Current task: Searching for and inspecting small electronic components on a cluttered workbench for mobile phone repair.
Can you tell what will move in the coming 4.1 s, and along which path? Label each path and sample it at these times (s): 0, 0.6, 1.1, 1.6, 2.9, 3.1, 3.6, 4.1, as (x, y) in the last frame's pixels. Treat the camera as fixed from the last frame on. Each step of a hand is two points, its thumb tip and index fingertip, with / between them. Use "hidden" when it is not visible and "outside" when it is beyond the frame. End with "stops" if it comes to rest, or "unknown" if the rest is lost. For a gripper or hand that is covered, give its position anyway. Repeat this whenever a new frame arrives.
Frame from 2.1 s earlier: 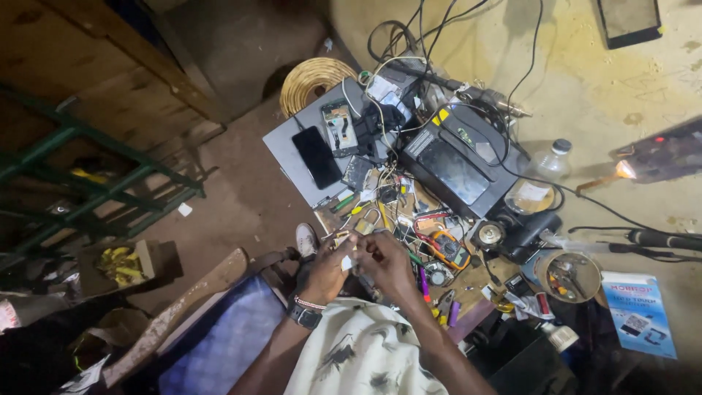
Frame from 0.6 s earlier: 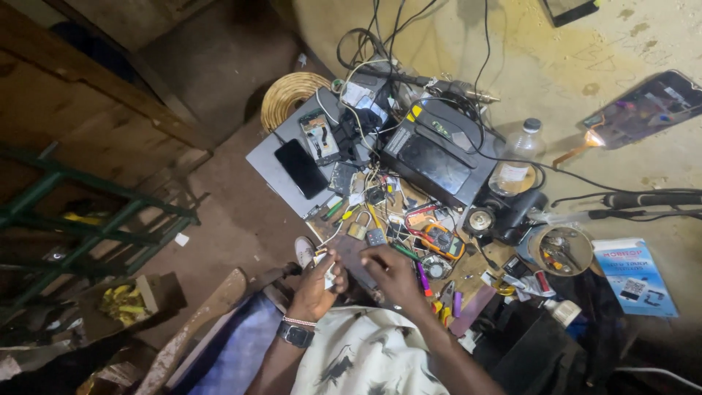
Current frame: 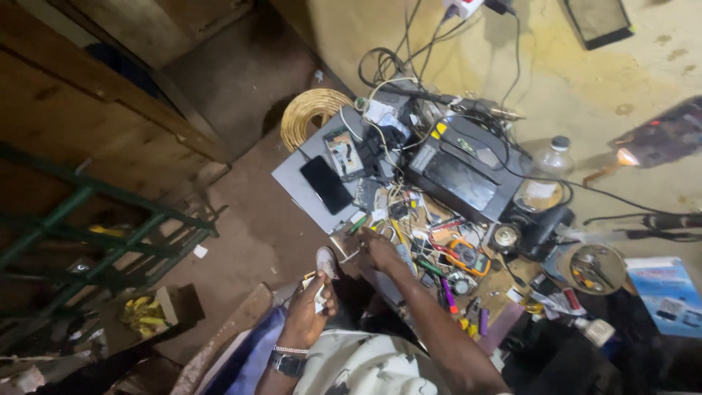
stack of small phone LCD screens: (316, 292) (245, 233) (238, 231) (261, 270) (341, 229) (339, 228) (336, 220) (333, 218)
left hand: (323, 272)/(326, 281) (255, 215)/(257, 224) (249, 217)/(248, 222) (271, 251)/(269, 257) (335, 206)/(355, 221) (349, 220)/(349, 223) (349, 221)/(351, 213) (345, 214)/(347, 212)
right hand: (367, 252)/(356, 238) (364, 238)/(362, 231) (361, 225)/(365, 225) (360, 224)/(370, 218) (387, 224)/(385, 223) (384, 224)/(380, 211) (384, 214)/(382, 210) (383, 213)/(383, 209)

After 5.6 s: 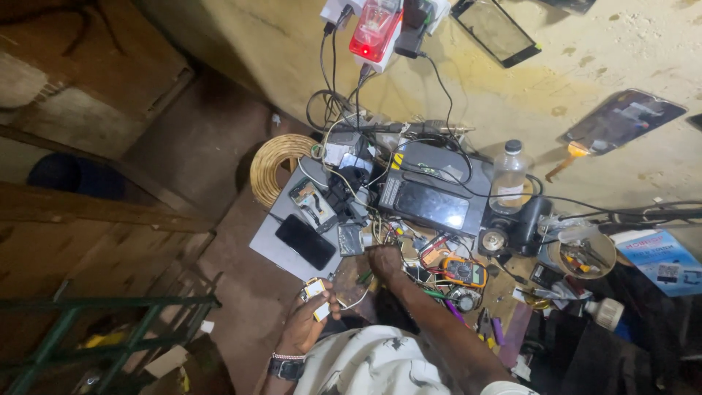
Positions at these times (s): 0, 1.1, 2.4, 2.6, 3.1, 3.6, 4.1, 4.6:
stack of small phone LCD screens: (317, 298) (322, 298) (345, 295) (343, 296) (340, 322) (336, 320) (326, 301) (328, 291)
small white-backed LCD screen: hidden hidden (371, 285) (348, 303) hidden hidden hidden hidden
left hand: (329, 293)/(330, 288) (333, 294)/(335, 289) (318, 269)/(357, 275) (325, 272)/(355, 276) (357, 317)/(358, 298) (351, 315)/(352, 303) (339, 292)/(337, 296) (340, 282)/(339, 285)
right hand: (373, 256)/(375, 263) (382, 254)/(383, 251) (368, 281)/(374, 284) (344, 299)/(356, 293) (347, 347)/(332, 296) (343, 338)/(331, 300) (409, 256)/(409, 248) (411, 246)/(405, 239)

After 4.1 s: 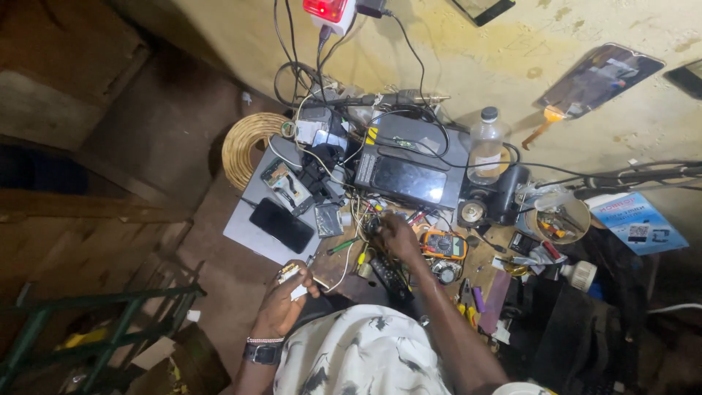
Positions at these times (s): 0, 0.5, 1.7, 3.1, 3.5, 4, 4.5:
stack of small phone LCD screens: (294, 281) (295, 271) (322, 271) (301, 268) (310, 266) (316, 269) (320, 264)
small white-backed LCD screen: hidden (375, 203) (334, 260) hidden hidden hidden hidden
small dark phone part: hidden hidden hidden (406, 220) (401, 222) (396, 225) (343, 252)
left hand: (307, 270)/(305, 275) (307, 261)/(307, 263) (328, 248)/(329, 253) (315, 257)/(313, 258) (324, 258)/(322, 256) (331, 258)/(330, 258) (334, 255)/(331, 252)
right hand: (381, 229)/(381, 220) (384, 219)/(378, 212) (337, 267)/(342, 264) (407, 232)/(410, 218) (407, 229)/(410, 223) (408, 225)/(400, 223) (357, 257)/(356, 252)

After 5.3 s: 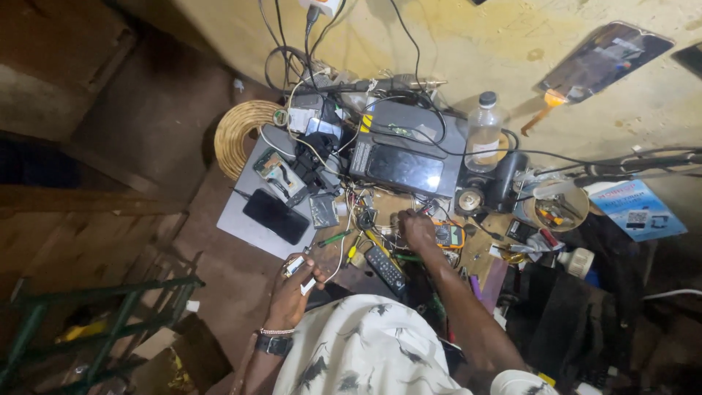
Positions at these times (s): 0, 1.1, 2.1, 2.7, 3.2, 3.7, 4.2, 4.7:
stack of small phone LCD screens: (298, 274) (297, 274) (311, 267) (302, 271) (300, 276) (298, 283) (297, 279) (326, 276)
white-framed dark LCD screen: hidden hidden hidden hidden hidden (387, 233) (398, 236) (384, 247)
left hand: (314, 262)/(309, 264) (312, 260)/(309, 264) (325, 256)/(321, 254) (315, 260)/(312, 265) (313, 264)/(310, 267) (310, 269)/(305, 272) (311, 267)/(308, 272) (342, 264)/(339, 261)
right hand: (404, 225)/(401, 223) (413, 221)/(411, 224) (453, 236)/(456, 236) (540, 225)/(539, 220) (398, 240)/(394, 235) (389, 239)/(392, 228) (399, 236)/(401, 226) (387, 243)/(388, 230)

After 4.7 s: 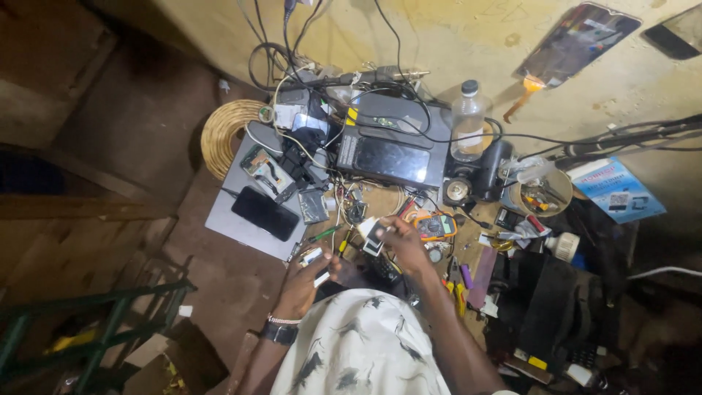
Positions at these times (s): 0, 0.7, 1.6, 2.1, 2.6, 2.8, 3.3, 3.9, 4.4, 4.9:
stack of small phone LCD screens: (316, 267) (313, 258) (324, 269) (331, 266) (325, 270) (321, 273) (315, 274) (312, 268) stops
white-framed dark LCD screen: (374, 237) (339, 261) (329, 270) (332, 275) (327, 278) (324, 280) (319, 283) (315, 277) stops
left hand: (332, 254)/(329, 252) (327, 247)/(326, 243) (304, 239)/(344, 251) (335, 262)/(342, 261) (345, 272)/(342, 262) (338, 277)/(334, 266) (335, 274)/(325, 262) (326, 268)/(324, 252) (322, 269)/(317, 252) (319, 266)/(315, 249)
right hand: (376, 232)/(378, 219) (338, 257)/(339, 243) (341, 251)/(337, 244) (334, 261)/(334, 241) (330, 293)/(323, 251) (319, 294)/(320, 259) (312, 294)/(312, 259) (337, 266)/(338, 230) (399, 223)/(402, 198) (397, 212)/(399, 208)

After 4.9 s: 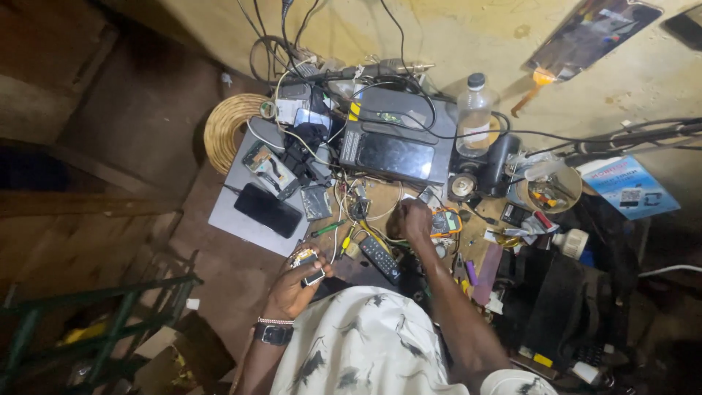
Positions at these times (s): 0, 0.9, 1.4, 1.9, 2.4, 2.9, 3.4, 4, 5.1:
small white-backed LCD screen: (408, 200) (404, 205) (328, 252) hidden hidden hidden hidden hidden hidden
small silver-backed LCD screen: (430, 197) (430, 197) (430, 197) (430, 197) (430, 197) (420, 203) (385, 226) (316, 256) hidden
left hand: (321, 267)/(316, 249) (323, 262)/(319, 248) (326, 251)/(321, 239) (319, 256)/(312, 242) (314, 261)/(308, 244) (314, 259)/(310, 243) (323, 256)/(315, 244) (327, 254)/(313, 244) (315, 260)/(309, 257)
right hand: (400, 209)/(402, 206) (408, 206)/(411, 205) (342, 255)/(341, 243) (387, 224)/(385, 222) (424, 210)/(432, 205) (424, 209)/(438, 196) (386, 227)/(384, 221) (333, 271)/(324, 258) (424, 209)/(428, 211)

